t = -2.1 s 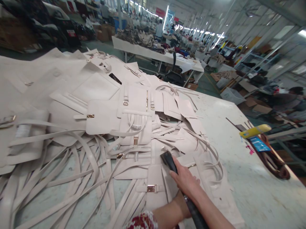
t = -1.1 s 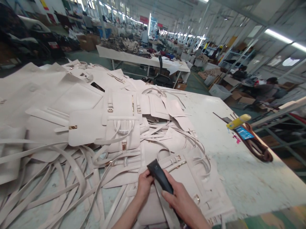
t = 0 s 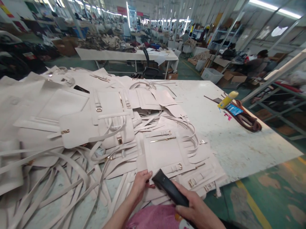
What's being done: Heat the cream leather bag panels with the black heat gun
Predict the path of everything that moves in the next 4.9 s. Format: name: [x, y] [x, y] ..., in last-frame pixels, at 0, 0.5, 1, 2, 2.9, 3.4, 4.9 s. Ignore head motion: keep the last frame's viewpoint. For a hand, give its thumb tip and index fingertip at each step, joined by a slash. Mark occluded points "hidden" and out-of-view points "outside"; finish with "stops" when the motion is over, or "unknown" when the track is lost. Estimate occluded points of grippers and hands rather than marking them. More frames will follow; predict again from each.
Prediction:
black heat gun with hose: [170, 188] [167, 181] [201, 174] [193, 171] [222, 188] [239, 195] [221, 161]
cream bag panel with zipper pocket: [164, 156] [167, 154] [167, 153] [165, 153] [186, 132] [199, 127] [188, 142]
left hand: [154, 171]/[154, 177] [152, 166]/[153, 173] [158, 165]/[155, 161] [155, 153]/[153, 151] [169, 128]/[167, 127] [198, 151]/[195, 153] [180, 161]/[182, 159]
right hand: [181, 209]/[170, 180] [180, 205]/[169, 176] [206, 182]/[206, 172] [198, 180]/[196, 166] [227, 198]/[225, 186] [241, 206]/[244, 198] [219, 169]/[226, 161]

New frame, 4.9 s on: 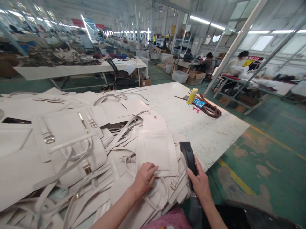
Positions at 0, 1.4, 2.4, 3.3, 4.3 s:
black heat gun with hose: [189, 159] [150, 177] [164, 164] [142, 161] [180, 155]
cream bag panel with zipper pocket: [157, 151] [155, 154] [155, 183] [151, 177] [160, 172]
left hand: [155, 173]/[157, 170] [137, 171]/[137, 167] [132, 197]/[132, 198] [138, 161]/[138, 153] [145, 157]/[143, 152]
right hand: [188, 168]/[194, 156] [158, 190]/[151, 171] [167, 174]/[167, 159] [144, 169]/[142, 153] [182, 156]/[183, 150]

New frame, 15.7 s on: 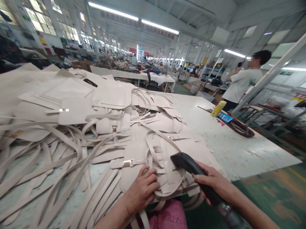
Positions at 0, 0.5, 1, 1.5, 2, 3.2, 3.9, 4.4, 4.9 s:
black heat gun with hose: [189, 165] [184, 158] [191, 163] [253, 205] hidden [206, 151] [198, 150] [173, 157] [172, 152]
cream bag panel with flap, clasp and straps: [160, 162] [160, 165] [164, 164] [170, 163] [160, 164] [157, 160] [155, 171] [150, 173] [147, 174]
left hand: [153, 192]/[161, 189] [155, 195]/[160, 186] [156, 187]/[159, 183] [152, 182]/[167, 175] [189, 190]/[195, 176] [191, 195]/[196, 180] [185, 202]/[193, 190] [145, 156]/[147, 151] [146, 159]/[149, 154]
right hand: [196, 180]/[190, 161] [189, 170]/[182, 152] [196, 180]/[193, 157] [263, 221]/[259, 203] unknown

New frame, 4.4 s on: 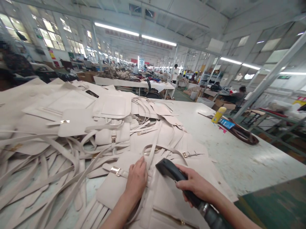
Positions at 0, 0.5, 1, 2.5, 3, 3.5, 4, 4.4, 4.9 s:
black heat gun with hose: [173, 172] [172, 166] [159, 157] hidden hidden outside [207, 191] [199, 179] [200, 152]
cream bag panel with flap, clasp and straps: [149, 191] [148, 191] [148, 189] [164, 178] [165, 165] [154, 170] [150, 169] [151, 171] [152, 173]
left hand: [144, 170]/[147, 164] [146, 172]/[148, 167] [116, 154]/[118, 148] [149, 148]/[149, 150] [153, 180]/[154, 188] [177, 221]/[186, 198] [174, 218]/[186, 198] [183, 205]/[186, 200] [158, 189]/[156, 171]
right hand: [179, 185]/[171, 166] [175, 178]/[169, 159] [160, 165]/[155, 157] unknown

